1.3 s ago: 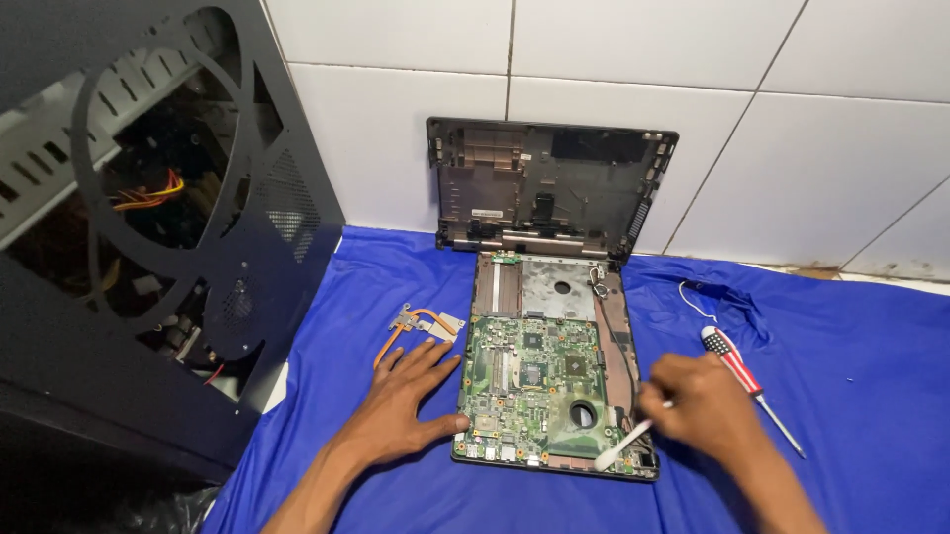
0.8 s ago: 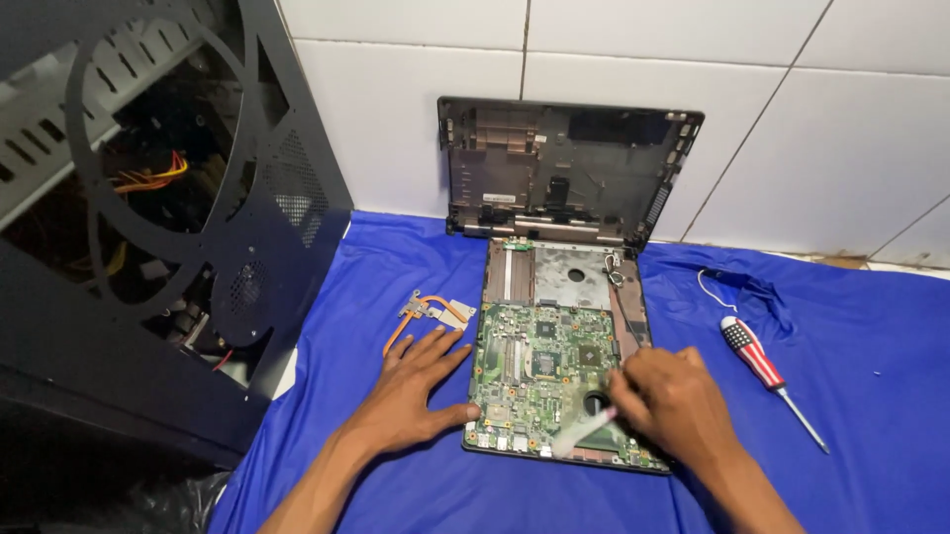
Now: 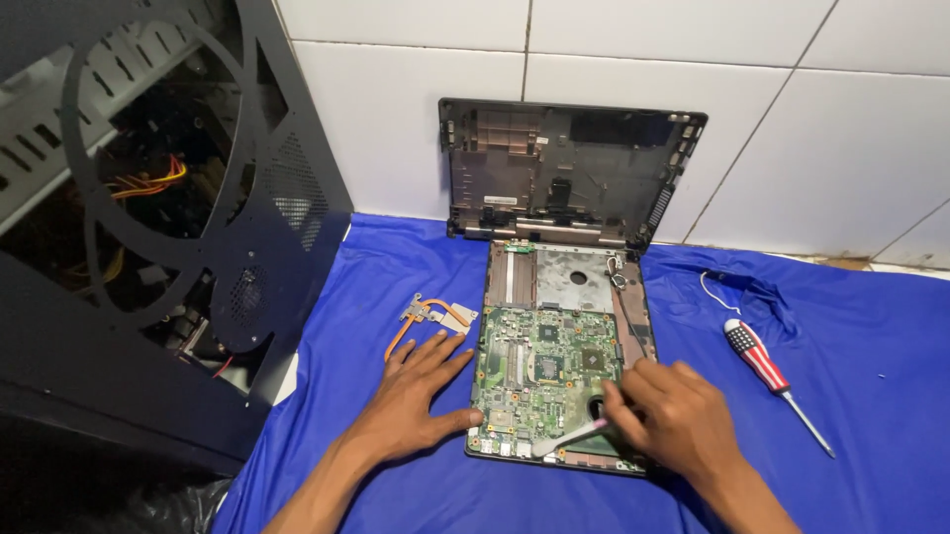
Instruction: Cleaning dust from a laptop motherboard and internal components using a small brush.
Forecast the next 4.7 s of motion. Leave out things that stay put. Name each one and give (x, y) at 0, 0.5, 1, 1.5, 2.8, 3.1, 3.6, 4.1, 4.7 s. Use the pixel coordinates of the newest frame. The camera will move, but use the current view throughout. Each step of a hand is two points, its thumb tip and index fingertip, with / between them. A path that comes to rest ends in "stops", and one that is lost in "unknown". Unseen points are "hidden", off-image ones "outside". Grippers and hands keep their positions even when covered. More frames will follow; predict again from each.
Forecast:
pink and white toothbrush: (591, 427) (565, 439) (523, 445) (627, 420) (486, 432) (490, 431) (497, 406) (488, 385) (470, 341)
left hand: (480, 417)/(474, 350) (479, 417)/(474, 351) (479, 417)/(473, 350) (477, 421)/(472, 358) (469, 441)/(453, 433) (479, 439)/(460, 433) (488, 414)/(466, 417) (481, 390)/(452, 402) (461, 351)/(441, 353)
right hand: (605, 385)/(637, 407) (575, 398)/(606, 425) (522, 421)/(563, 450) (642, 381)/(675, 415) (629, 363)/(654, 305) (624, 363)/(659, 299) (624, 365)/(661, 300) (625, 364)/(662, 301) (624, 367)/(644, 314)

